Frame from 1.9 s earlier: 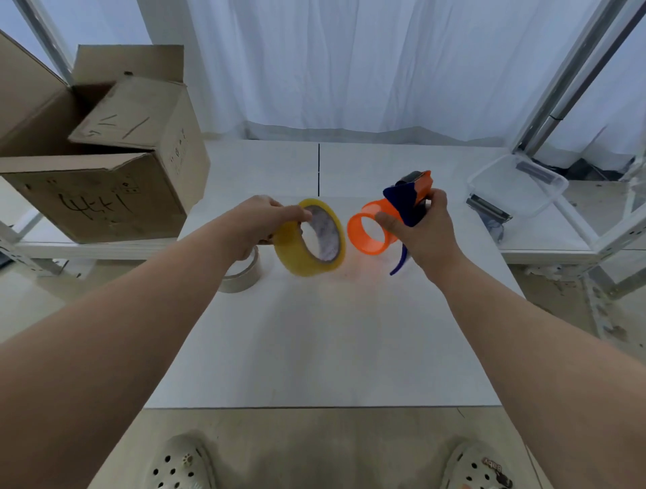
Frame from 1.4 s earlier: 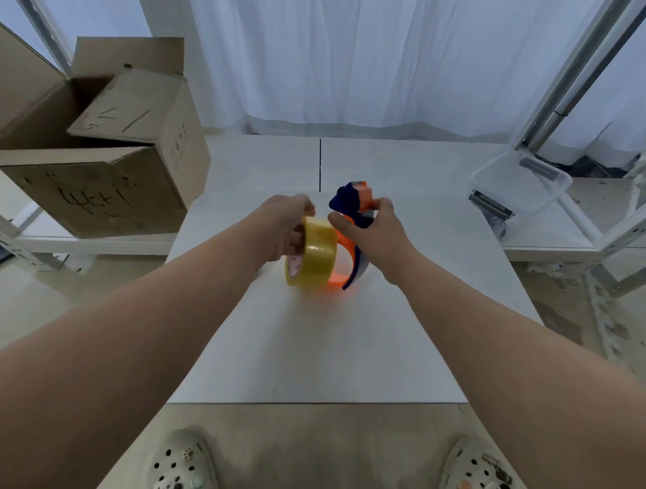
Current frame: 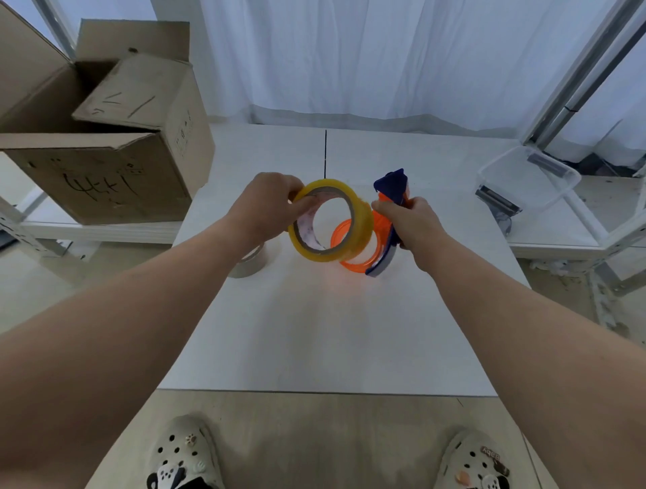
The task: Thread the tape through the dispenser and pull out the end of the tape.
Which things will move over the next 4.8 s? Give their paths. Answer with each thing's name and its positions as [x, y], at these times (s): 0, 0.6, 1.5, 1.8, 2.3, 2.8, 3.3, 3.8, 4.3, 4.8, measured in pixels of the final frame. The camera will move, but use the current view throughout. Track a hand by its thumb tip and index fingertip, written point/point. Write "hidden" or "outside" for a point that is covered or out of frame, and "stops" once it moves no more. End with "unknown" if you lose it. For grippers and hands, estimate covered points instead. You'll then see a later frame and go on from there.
yellowish clear tape roll: [330, 221] [325, 229] [334, 217] [342, 231] [338, 242] [338, 242] [335, 242] [338, 239] [335, 238] [333, 238]
orange and blue tape dispenser: [378, 222] [375, 223] [377, 205] [373, 209] [362, 217] [363, 218] [358, 217] [362, 219] [358, 220] [356, 220]
left hand: [323, 190]/[304, 203] [320, 201]/[298, 213] [326, 187]/[304, 194] [335, 172]/[325, 190] [351, 221]/[335, 222] [344, 216]/[329, 220] [330, 224]/[321, 231] [327, 219]/[321, 223] [321, 225]/[322, 216] [332, 223]/[314, 228]
right hand: [373, 202]/[389, 203] [372, 208]/[382, 208] [364, 201]/[369, 195] [357, 232]/[374, 188] [352, 242]/[366, 195] [348, 243]/[365, 196] [345, 242]/[362, 197] [356, 243]/[368, 199] [352, 240]/[360, 195] [349, 240]/[357, 196]

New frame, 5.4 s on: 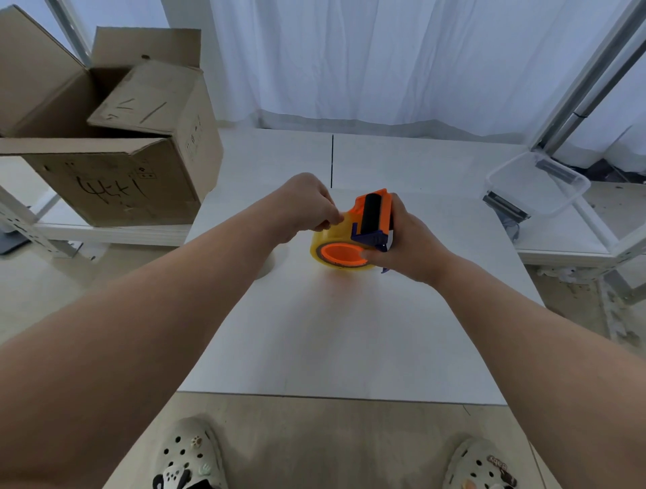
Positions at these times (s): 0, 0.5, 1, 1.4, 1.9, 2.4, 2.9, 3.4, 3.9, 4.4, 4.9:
orange and blue tape dispenser: [367, 227] [367, 224] [366, 228] [365, 229] [367, 227] [367, 228] [362, 228] [364, 227] [358, 225] [355, 226] [352, 223]
left hand: [342, 215]/[335, 218] [334, 225]/[322, 224] [337, 212]/[330, 218] [350, 202]/[342, 209] [358, 198]/[352, 199] [358, 203]/[351, 205] [357, 187]/[349, 193] [362, 185]/[355, 192] [355, 183]/[347, 191] [352, 184]/[346, 192] [349, 179]/[346, 187]
right hand: [362, 252]/[368, 203] [356, 250]/[366, 201] [356, 253]/[365, 204] [352, 257]/[361, 200] [356, 257]/[362, 200] [357, 259]/[360, 200] [352, 258]/[356, 200] [352, 260]/[356, 198] [347, 242]/[349, 203] [348, 252]/[345, 205] [340, 242]/[347, 201]

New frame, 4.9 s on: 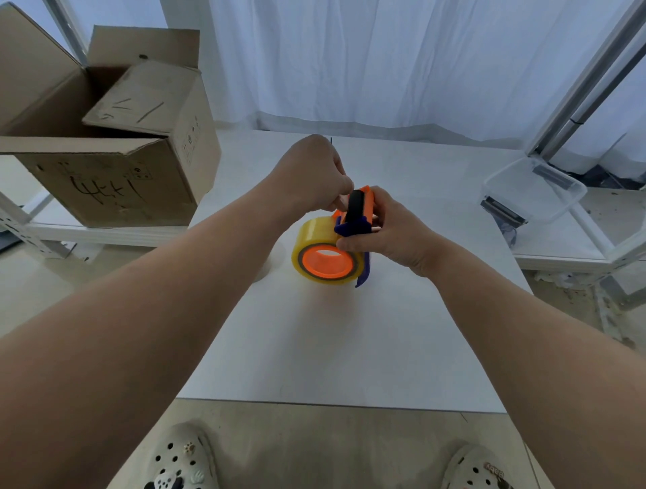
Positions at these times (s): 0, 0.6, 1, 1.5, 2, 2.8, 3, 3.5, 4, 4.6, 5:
yellowish clear tape roll: [327, 251] [334, 251] [334, 255] [334, 256] [330, 254] [335, 252] [340, 252] [338, 260] stops
left hand: [347, 183]/[344, 191] [340, 182]/[334, 194] [357, 189]/[349, 194] [367, 179]/[361, 186] [352, 178]/[347, 184] [371, 151]/[369, 148] [349, 131]/[358, 123] [379, 225]/[350, 191] [373, 232]/[348, 196] [352, 196]/[356, 175] [344, 186]/[343, 187]
right hand: [338, 246]/[345, 205] [343, 246]/[350, 201] [343, 242]/[353, 201] [352, 257]/[351, 209] [337, 235]/[350, 161] [351, 199]/[349, 191] [368, 199]/[363, 199] [366, 181]/[359, 190] [369, 175]/[365, 181] [370, 187]/[369, 186] [362, 187]/[363, 183]

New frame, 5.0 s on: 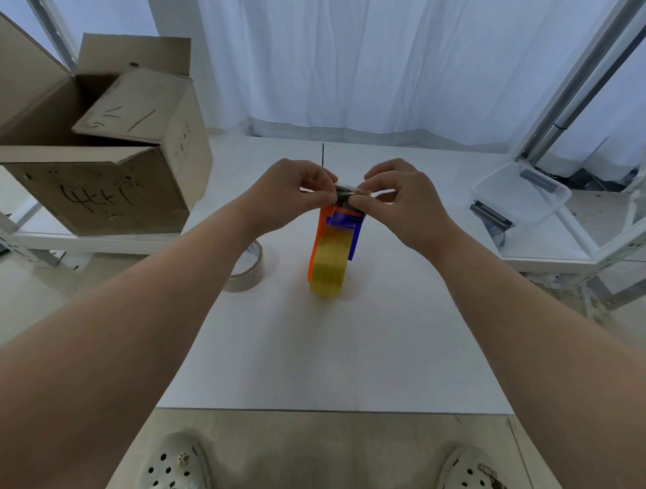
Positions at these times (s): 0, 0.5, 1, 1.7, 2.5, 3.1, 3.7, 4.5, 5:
yellowish clear tape roll: [330, 263] [336, 268] [334, 276] [329, 281] [332, 280] [331, 279] [335, 278] [339, 270] [342, 278]
orange and blue tape dispenser: [338, 224] [337, 229] [344, 236] [344, 231] [345, 232] [341, 230] [347, 230] stops
left hand: [335, 194]/[335, 195] [339, 189]/[336, 191] [344, 207]/[339, 189] [369, 227]/[338, 206] [374, 221]/[341, 203] [366, 224]/[338, 210] [372, 228]/[344, 203] stops
right hand: [353, 194]/[354, 190] [353, 190]/[351, 200] [358, 196]/[368, 204] [361, 203]/[368, 212] [362, 195]/[366, 201] [365, 175]/[366, 182] [391, 161]/[383, 170] [380, 147]/[376, 158] [357, 130]/[359, 142]

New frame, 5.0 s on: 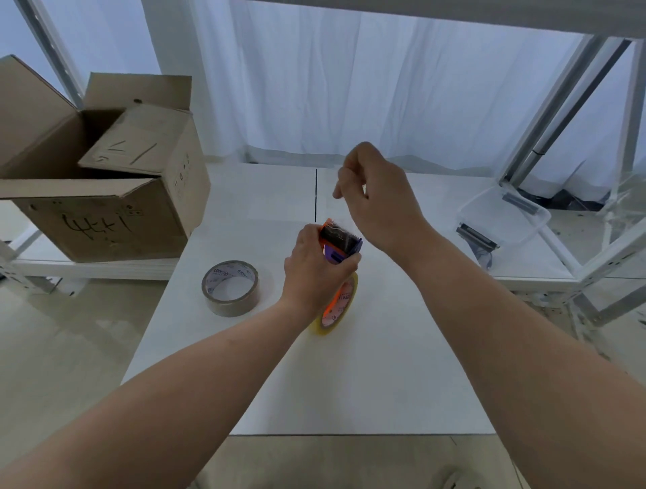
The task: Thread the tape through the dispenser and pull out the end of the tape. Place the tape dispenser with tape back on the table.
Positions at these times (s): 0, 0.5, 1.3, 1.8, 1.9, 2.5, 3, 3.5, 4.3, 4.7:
yellowish clear tape roll: [334, 302] [337, 298] [357, 276] [348, 279] [348, 279] [339, 278] [341, 281] [342, 281] [340, 277] [347, 285]
orange and blue tape dispenser: [338, 256] [344, 256] [351, 250] [341, 256] [340, 255] [330, 254] [325, 257] [325, 256] [327, 250] [334, 254]
left hand: [361, 252]/[332, 235] [364, 257]/[340, 234] [357, 257]/[338, 223] [331, 269]/[335, 234] [329, 269]/[334, 234] [311, 270]/[322, 238] [310, 269]/[322, 237] [314, 269]/[328, 237] [313, 255]/[325, 232] [319, 236]/[300, 194]
right hand: [344, 169]/[346, 179] [391, 186]/[386, 193] [375, 227]/[378, 231] [349, 245]/[356, 241] [350, 246]/[357, 243] [372, 236]/[377, 229] [333, 235]/[323, 235] [335, 240]/[329, 232] [354, 264]/[340, 236] [352, 264]/[347, 238]

